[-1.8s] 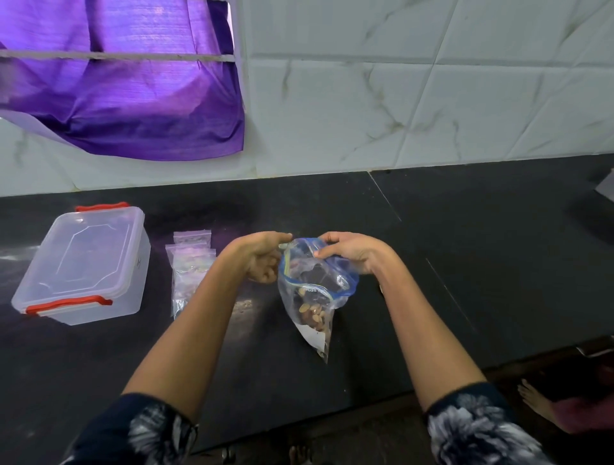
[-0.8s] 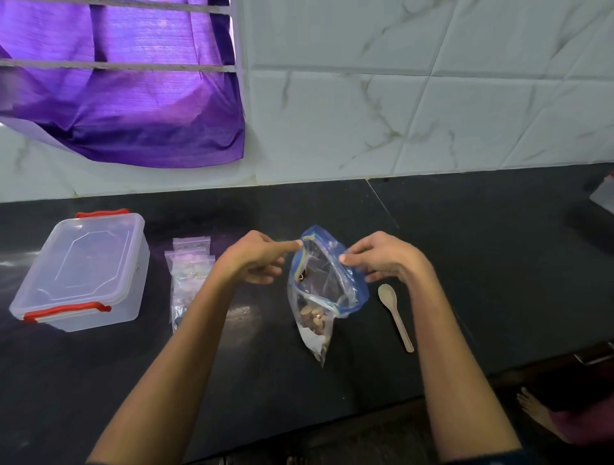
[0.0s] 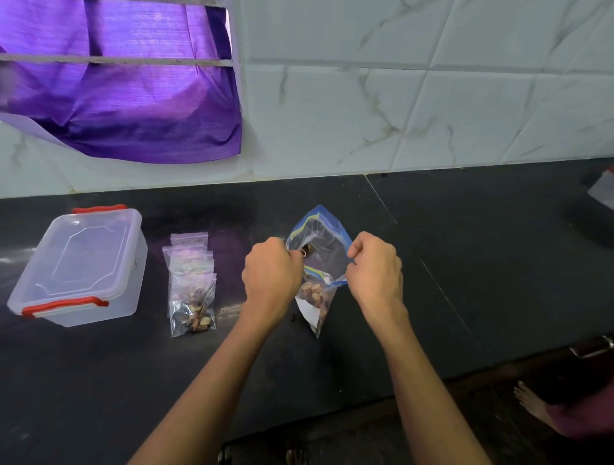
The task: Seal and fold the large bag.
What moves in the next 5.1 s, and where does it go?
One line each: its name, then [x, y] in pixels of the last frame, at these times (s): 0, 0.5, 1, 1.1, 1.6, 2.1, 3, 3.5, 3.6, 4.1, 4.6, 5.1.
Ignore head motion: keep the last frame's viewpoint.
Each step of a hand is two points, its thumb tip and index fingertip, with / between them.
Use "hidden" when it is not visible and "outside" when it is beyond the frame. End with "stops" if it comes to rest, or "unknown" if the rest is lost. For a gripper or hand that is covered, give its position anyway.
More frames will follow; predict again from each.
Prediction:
large clear zip bag with blue seal: [318, 268] [324, 273] [323, 247] [324, 245] [326, 248] [326, 265] [328, 267] [329, 282] [332, 280] [328, 264] [319, 257] [321, 261]
left hand: [287, 250]/[282, 268] [316, 276]/[298, 288] [296, 216]/[296, 217] [302, 213]/[299, 215] [300, 207]/[305, 218] [316, 252]/[307, 269] [313, 248]/[320, 271] [276, 232]/[287, 226] [281, 253]/[294, 239] [290, 233]/[288, 236] [280, 205]/[280, 215] [276, 207]/[292, 222]
right hand: [363, 262]/[356, 252] [345, 268]/[348, 248] [350, 208]/[346, 205] [342, 220]/[351, 208] [353, 213]/[352, 218] [347, 265]/[353, 259] [342, 240]/[363, 224] [353, 229]/[343, 232] [354, 230]/[346, 230] [359, 255]/[361, 224] [358, 228]/[363, 227] [294, 226]/[300, 225]

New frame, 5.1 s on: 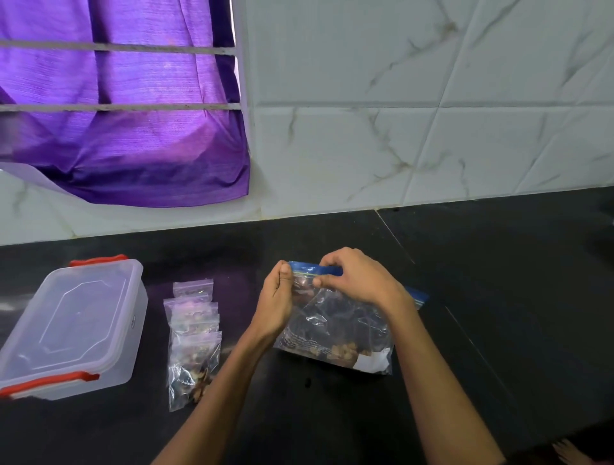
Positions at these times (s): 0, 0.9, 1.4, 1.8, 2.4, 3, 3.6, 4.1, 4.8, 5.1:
large clear zip bag with blue seal: [340, 320] [334, 324] [329, 321] [327, 322] [327, 325] [324, 327] [316, 326] [313, 329] [308, 333] [302, 331]
left hand: [288, 260]/[306, 275] [299, 272]/[307, 278] [305, 282]/[305, 284] [306, 282]/[306, 283] [293, 276]/[300, 293] [296, 288]/[301, 292] [298, 288]/[300, 292] [300, 290]/[298, 289] [312, 293]/[300, 281] [298, 283]/[291, 285]
right hand: [309, 280]/[315, 278] [299, 278]/[308, 277] [317, 284]/[323, 282] [306, 281]/[317, 283] [301, 283]/[307, 289] [297, 284]/[301, 290] [308, 282]/[311, 290] [306, 276]/[310, 280] [308, 284]/[312, 289] [334, 288]/[337, 287]

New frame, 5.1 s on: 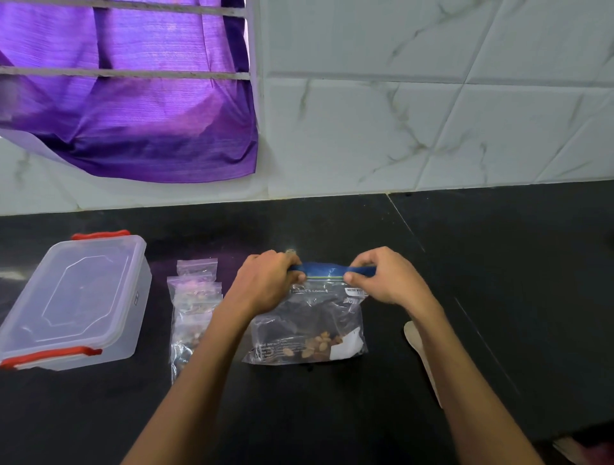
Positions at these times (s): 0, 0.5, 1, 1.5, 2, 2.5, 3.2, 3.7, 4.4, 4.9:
large clear zip bag with blue seal: [306, 316] [298, 321] [297, 320] [297, 302] [302, 296] [309, 321] [314, 274] [308, 281] [310, 298] [314, 305]
left hand: [304, 267]/[297, 269] [321, 281]/[310, 283] [342, 275]/[329, 278] [282, 306]/[260, 302] [263, 289]/[262, 298] [260, 338]/[273, 328] [267, 271]/[266, 293] [264, 278]/[252, 286] [279, 301]/[280, 286] [270, 316]/[283, 302]
right hand: [342, 274]/[345, 273] [347, 273]/[348, 277] [351, 272]/[351, 278] [336, 288]/[331, 298] [344, 274]/[331, 291] [356, 340]/[345, 323] [348, 275]/[352, 289] [345, 269]/[349, 288] [355, 300]/[346, 297] [355, 313]/[349, 310]

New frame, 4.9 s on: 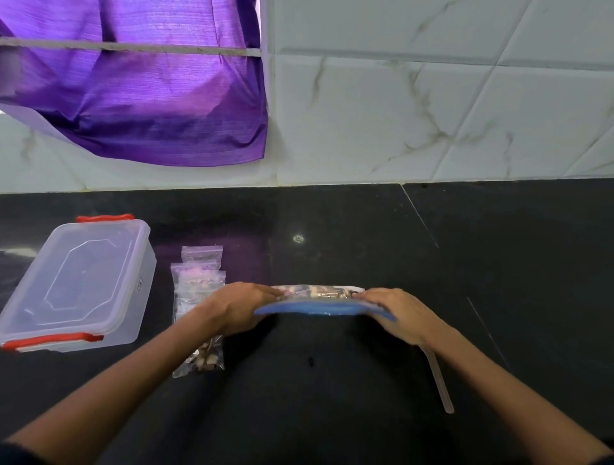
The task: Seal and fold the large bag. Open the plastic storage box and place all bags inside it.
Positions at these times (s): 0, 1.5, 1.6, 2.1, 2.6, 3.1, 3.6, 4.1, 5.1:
large clear zip bag with blue seal: [319, 299] [321, 291] [320, 285] [313, 283] [308, 296] [253, 264] [251, 272] [245, 283] [245, 283]
clear plastic storage box with red latches: [85, 296] [85, 296] [85, 296] [85, 296] [85, 296] [85, 296] [85, 296] [85, 296] [140, 332]
clear plastic box lid: [76, 280] [76, 280] [76, 280] [76, 280] [76, 280] [76, 280] [76, 280] [76, 280] [147, 316]
left hand: [274, 308]/[287, 295] [278, 289]/[273, 292] [272, 274]/[268, 280] [273, 263]/[263, 270] [307, 295]/[298, 289] [258, 288]/[242, 268] [239, 284]/[231, 245] outside outside/[26, 332]
right hand: [362, 310]/[355, 305] [361, 295]/[362, 301] [363, 279]/[373, 296] [342, 278]/[328, 282] [303, 299]/[308, 300] [262, 284]/[262, 286] [258, 262]/[270, 263] [132, 226]/[132, 223] [239, 266]/[243, 253]

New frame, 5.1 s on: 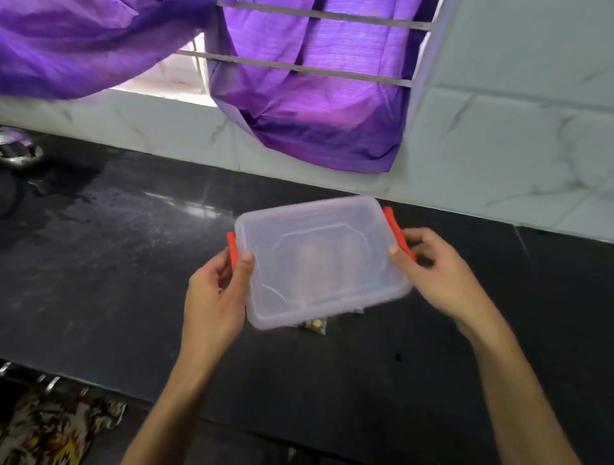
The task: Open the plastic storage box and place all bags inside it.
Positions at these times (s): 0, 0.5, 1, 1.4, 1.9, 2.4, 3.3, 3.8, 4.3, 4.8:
clear plastic storage box with red latches: [321, 268] [399, 400] [396, 378] stops
clear plastic box lid: [321, 261] [401, 400] [397, 375] [393, 376] [401, 377] [402, 377] [400, 375] [401, 375] [401, 374] [467, 262]
left hand: [250, 249]/[263, 246] [335, 355]/[344, 357] [322, 334]/[328, 366] [307, 334]/[321, 338] [342, 348]/[323, 318] [318, 347]/[327, 349] [319, 350]/[334, 355] [320, 351]/[334, 352] [318, 349]/[329, 343] [374, 246]/[383, 226]
right hand: [388, 245]/[390, 238] [471, 403]/[469, 408] [477, 372]/[467, 384] [476, 371]/[467, 381] [472, 386]/[454, 395] [478, 374]/[474, 373] [474, 384]/[450, 378] [476, 385]/[456, 381] [481, 386]/[465, 388] [554, 274]/[550, 276]

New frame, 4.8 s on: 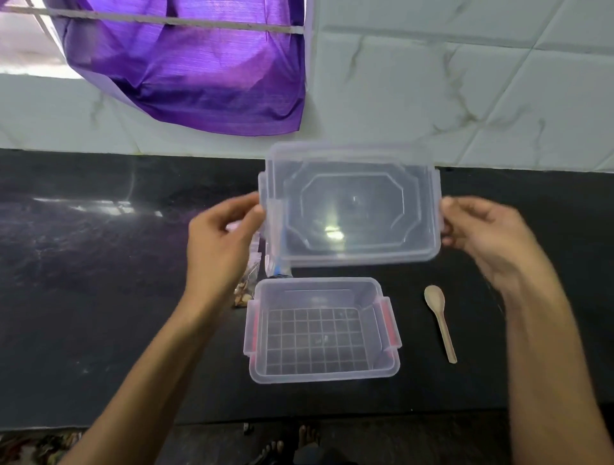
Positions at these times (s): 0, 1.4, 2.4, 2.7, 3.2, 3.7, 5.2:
large clear zip bag with blue seal: [277, 241] [277, 241] [285, 216] [305, 184] [321, 295] [313, 308] [298, 317]
clear plastic box lid: [350, 204] [358, 241] stops
left hand: [265, 206]/[267, 182] [257, 210]/[258, 202] [277, 213]/[280, 206] [294, 167]/[275, 163] [275, 293]/[257, 275] [283, 312]/[293, 289] [289, 294]/[276, 251]
right hand: [439, 202]/[435, 204] [335, 187]/[337, 183] [286, 212]/[283, 215] [304, 177]/[296, 175] [312, 288]/[306, 280] [312, 294]/[307, 283] [299, 293]/[300, 271]

